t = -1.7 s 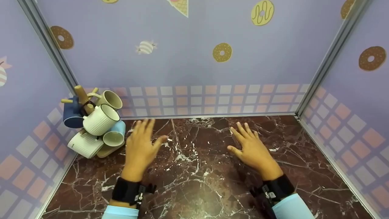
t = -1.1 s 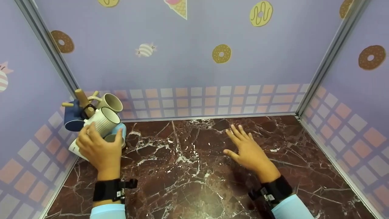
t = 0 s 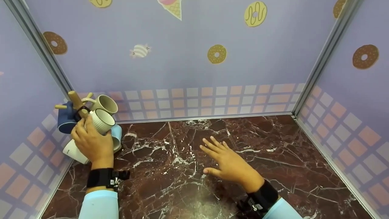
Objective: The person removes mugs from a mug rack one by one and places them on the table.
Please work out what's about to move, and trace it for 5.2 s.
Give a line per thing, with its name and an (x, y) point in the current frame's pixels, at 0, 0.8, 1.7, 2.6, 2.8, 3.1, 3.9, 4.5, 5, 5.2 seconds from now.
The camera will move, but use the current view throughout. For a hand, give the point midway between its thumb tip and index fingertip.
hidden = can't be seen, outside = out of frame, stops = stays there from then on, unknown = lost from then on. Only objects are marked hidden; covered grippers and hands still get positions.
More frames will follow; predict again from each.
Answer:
white ribbed mug with black rim and handle: (100, 122) (105, 118) (158, 119) (199, 156) (201, 161) (202, 164) (203, 169) (213, 141) (238, 122) (248, 121)
left hand: (99, 120) (104, 115) (156, 118) (197, 153) (199, 158) (199, 161) (200, 166) (197, 138) (210, 148) (216, 156)
right hand: (199, 155) (200, 154) (207, 147) (216, 134) (213, 137) (211, 145) (214, 154) (230, 140) (251, 126) (259, 124)

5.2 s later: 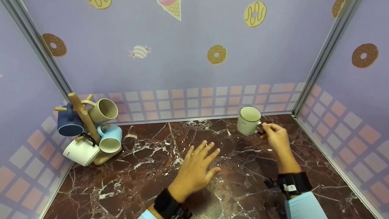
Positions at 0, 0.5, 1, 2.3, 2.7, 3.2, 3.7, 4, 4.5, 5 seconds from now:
white ribbed mug with black rim and handle: (249, 120) (274, 124) (282, 129) stops
left hand: (217, 156) (226, 167) (232, 178) (232, 182) (224, 173) (209, 156) (187, 141) (167, 131) (140, 122) (110, 107)
right hand: (259, 124) (279, 128) (287, 132) (293, 125) (277, 115) (250, 117) (235, 124) (225, 131) (208, 144) (207, 147)

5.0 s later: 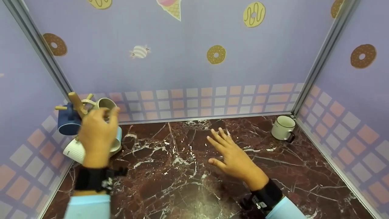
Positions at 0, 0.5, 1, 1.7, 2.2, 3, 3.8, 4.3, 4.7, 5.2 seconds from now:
beige mug: (106, 106) (106, 106) (106, 106) (103, 111) (105, 117) (90, 126) stops
wooden mug rack: (83, 119) (88, 125) stops
left hand: (110, 106) (73, 92) (78, 95) (73, 94) (77, 96) (73, 94) (74, 90) (77, 93) (76, 92) (69, 93)
right hand: (206, 146) (196, 157) (193, 162) stops

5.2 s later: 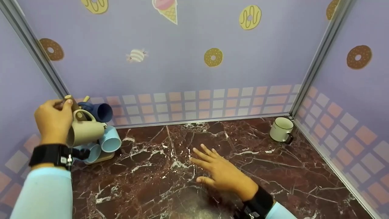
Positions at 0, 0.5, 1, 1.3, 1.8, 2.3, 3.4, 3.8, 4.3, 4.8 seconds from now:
beige mug: (87, 132) (87, 132) (84, 131) (84, 131) (81, 130) (89, 129) (175, 139) (183, 147) (191, 155) (197, 157)
left hand: (65, 97) (69, 116) (73, 124) (74, 123) (71, 123) (83, 122) (177, 135) (186, 144) (194, 153) (199, 155)
right hand: (190, 166) (190, 166) (190, 165) (190, 166) (190, 166) (191, 165) (204, 148) (208, 144) (205, 152) (209, 155)

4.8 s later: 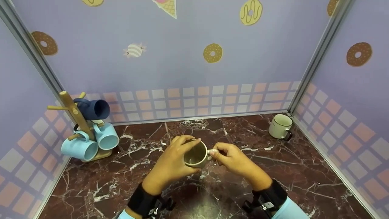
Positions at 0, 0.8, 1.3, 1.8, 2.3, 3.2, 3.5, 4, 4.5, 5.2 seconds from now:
beige mug: (196, 155) (214, 132) (245, 123) (255, 125) (260, 127) stops
left hand: (199, 152) (201, 148) (214, 162) (218, 167) unknown
right hand: (209, 153) (227, 135) (252, 127) (260, 129) (263, 131) (263, 131) (267, 129) (267, 120) (247, 115) (218, 126)

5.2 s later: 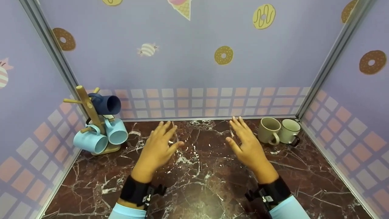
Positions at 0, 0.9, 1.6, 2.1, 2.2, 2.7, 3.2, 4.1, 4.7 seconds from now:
left hand: (178, 131) (119, 110) (77, 91) (83, 86) (85, 86) (83, 87) (89, 86) stops
right hand: (226, 127) (207, 145) (194, 158) (190, 164) stops

